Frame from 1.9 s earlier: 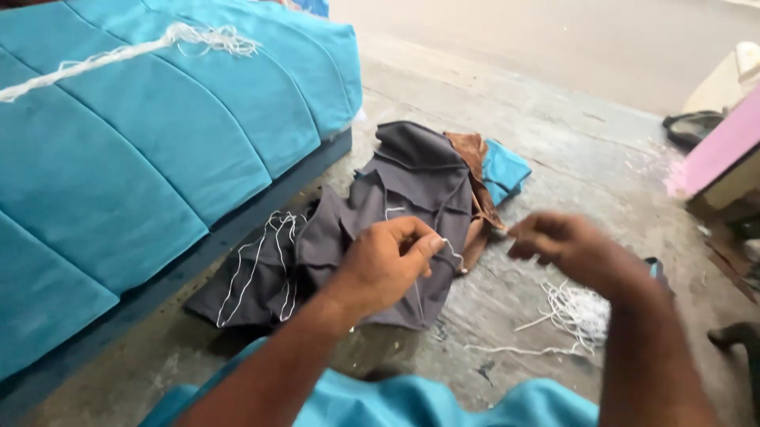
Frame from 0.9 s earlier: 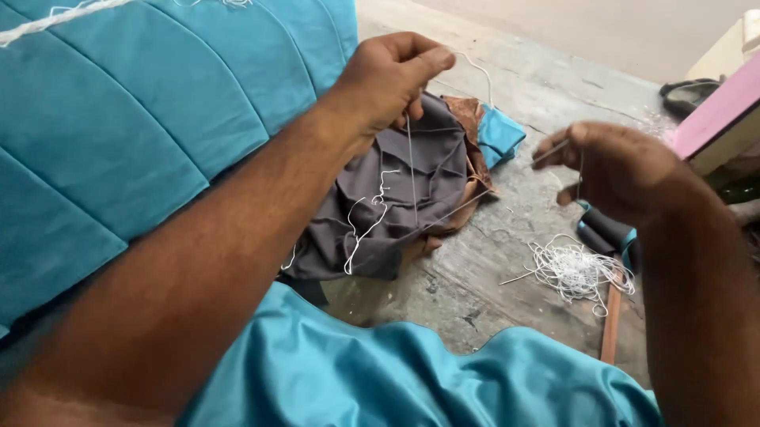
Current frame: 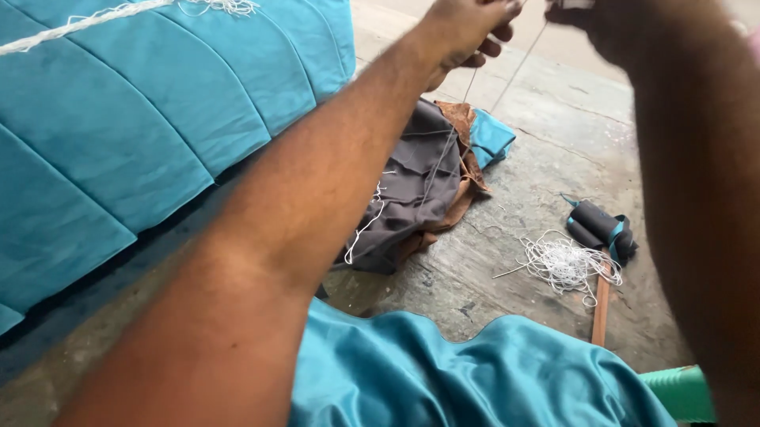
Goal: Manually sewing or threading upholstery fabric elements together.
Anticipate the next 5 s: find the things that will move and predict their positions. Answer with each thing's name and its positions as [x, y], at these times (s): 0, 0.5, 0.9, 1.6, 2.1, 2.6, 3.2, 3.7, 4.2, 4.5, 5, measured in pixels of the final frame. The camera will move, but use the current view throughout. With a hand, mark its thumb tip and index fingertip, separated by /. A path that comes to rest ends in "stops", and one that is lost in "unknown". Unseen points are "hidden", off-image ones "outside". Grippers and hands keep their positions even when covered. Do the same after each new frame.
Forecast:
white string: [522, 59] [458, 218] [454, 237] [441, 245] [440, 236] [459, 237] [441, 241] [431, 238] [431, 236] [433, 232] [439, 235]
left hand: [513, 15]/[510, 27] [456, 219]/[453, 222] [454, 240]/[450, 238] [445, 226]/[446, 232] [445, 229]/[443, 233] [452, 236]/[452, 234] [433, 242]/[432, 244] [429, 227]/[431, 229] [437, 227]/[439, 223] [427, 224]/[424, 210] [438, 227]/[440, 226]
right hand: [554, 33]/[544, 17] [467, 238]/[454, 224] [458, 226]/[446, 228] [456, 227]/[440, 241] [457, 203]/[440, 210] [455, 223]/[456, 239] [452, 230]/[446, 226] [444, 243]/[434, 226] [441, 233]/[435, 237] stops

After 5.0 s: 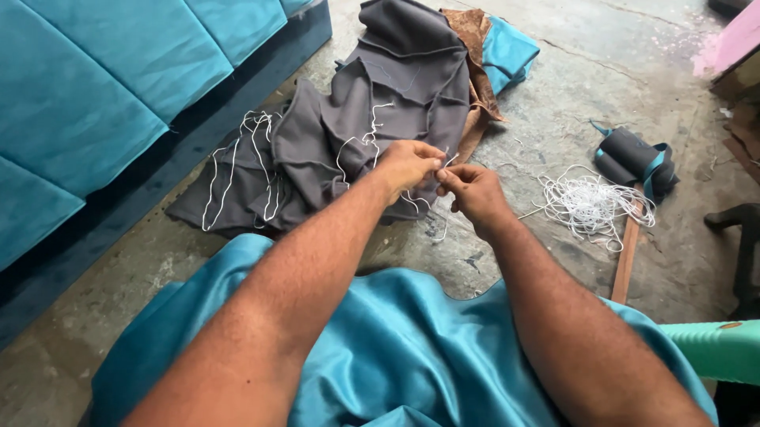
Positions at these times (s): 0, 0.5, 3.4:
white string: [442, 170] [443, 172] outside
left hand: [440, 160]/[443, 159] [445, 172]/[446, 174] outside
right hand: [440, 172]/[437, 177] [437, 181]/[438, 188] [407, 175]/[418, 168]

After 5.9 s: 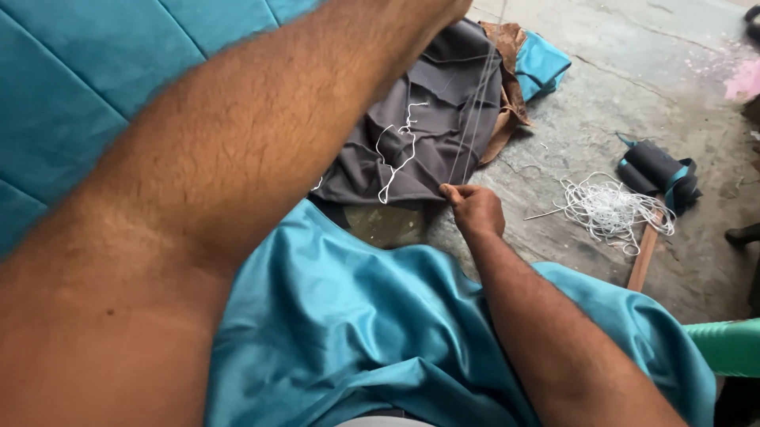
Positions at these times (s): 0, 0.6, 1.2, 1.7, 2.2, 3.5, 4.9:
dark grey upholstery fabric: [404, 136] [405, 130] [444, 147] [430, 142] [393, 122] [412, 123] [392, 126]
white string: [475, 113] [474, 107] [469, 121] [469, 105] [466, 71] [474, 147] [466, 144]
right hand: [441, 187]/[451, 191] [442, 184]/[448, 185] [436, 213]/[443, 214] [448, 206]/[448, 204] [455, 182]/[449, 173] [470, 162]/[465, 168] [455, 163]/[451, 170]

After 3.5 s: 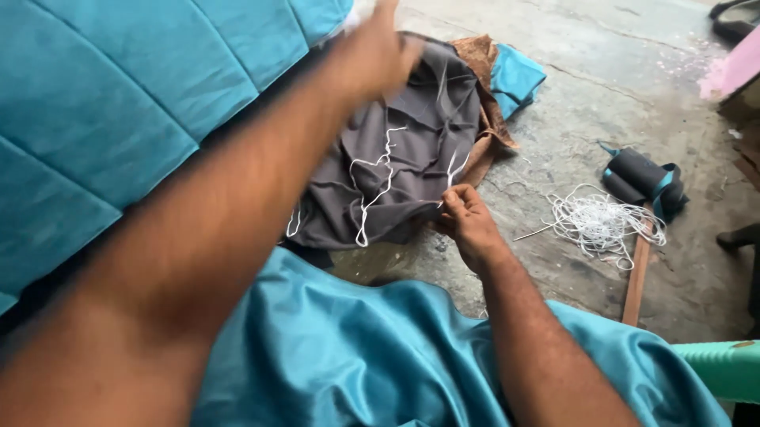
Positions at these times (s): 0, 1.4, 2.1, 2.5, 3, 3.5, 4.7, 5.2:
dark grey upholstery fabric: [386, 160] [366, 164] [349, 166] [343, 175] [359, 160] [368, 140] [367, 157] [369, 155]
white string: [452, 172] [445, 170] [433, 168] [402, 82] [397, 201] stops
brown fabric piece: [487, 83] [487, 83] [487, 83] [487, 83] [487, 83] [487, 83] [487, 83] [471, 60]
left hand: [409, 79]/[386, 23] [427, 210]/[423, 210] [433, 233]/[427, 229] [434, 249]/[427, 249] [400, 251]/[391, 231] [390, 158]/[382, 148] [433, 182]/[416, 152] [386, 164]/[387, 156]
right hand: [449, 192]/[445, 198] [434, 195]/[430, 200] [431, 188]/[429, 194] [365, 114]/[373, 126] [484, 102]/[478, 91] [456, 164]/[439, 169] [475, 132]/[471, 127] [487, 130]/[484, 118]

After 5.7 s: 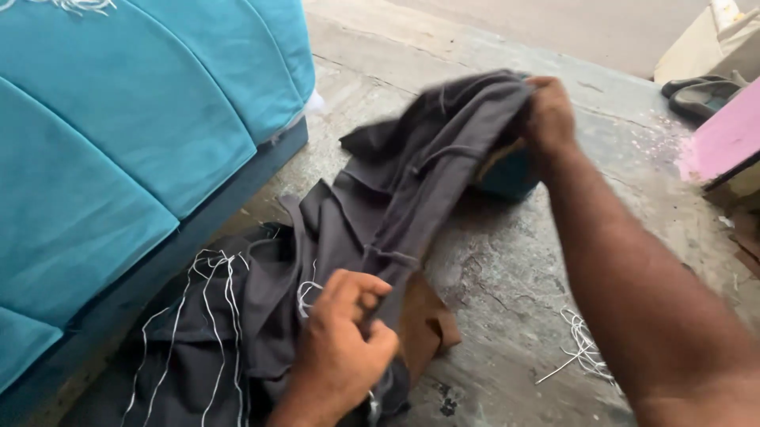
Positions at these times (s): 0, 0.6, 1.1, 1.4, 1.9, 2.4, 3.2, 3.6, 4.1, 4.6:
dark grey upholstery fabric: [344, 249] [370, 269] [350, 285] stops
white string: hidden hidden hidden hidden [637, 332] [650, 334] [398, 346] [439, 356] [540, 381] [565, 327]
left hand: [383, 325]/[385, 289] [448, 389]/[448, 367] outside outside outside/[517, 424] [648, 371]/[627, 358] [178, 377]/[190, 379] unknown
right hand: [528, 96]/[518, 90] [593, 330]/[590, 321] [611, 356]/[591, 341] [599, 337]/[584, 313] [663, 315]/[648, 300] [680, 310]/[665, 287] [638, 315]/[628, 307] [651, 321]/[645, 314] [555, 416]/[507, 370] [696, 304]/[655, 311]

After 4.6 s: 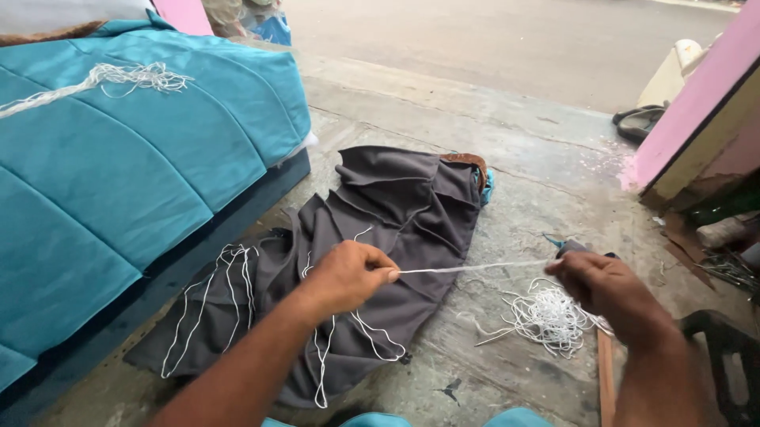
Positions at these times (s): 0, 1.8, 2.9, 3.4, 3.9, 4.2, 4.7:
white string: [469, 268] [395, 347] [377, 290] stops
left hand: [396, 277]/[394, 272] [385, 346]/[400, 330] [375, 298]/[377, 289] stops
right hand: [568, 252]/[549, 264] [505, 241]/[508, 246] [403, 286]/[400, 290] [397, 287]/[393, 289] stops

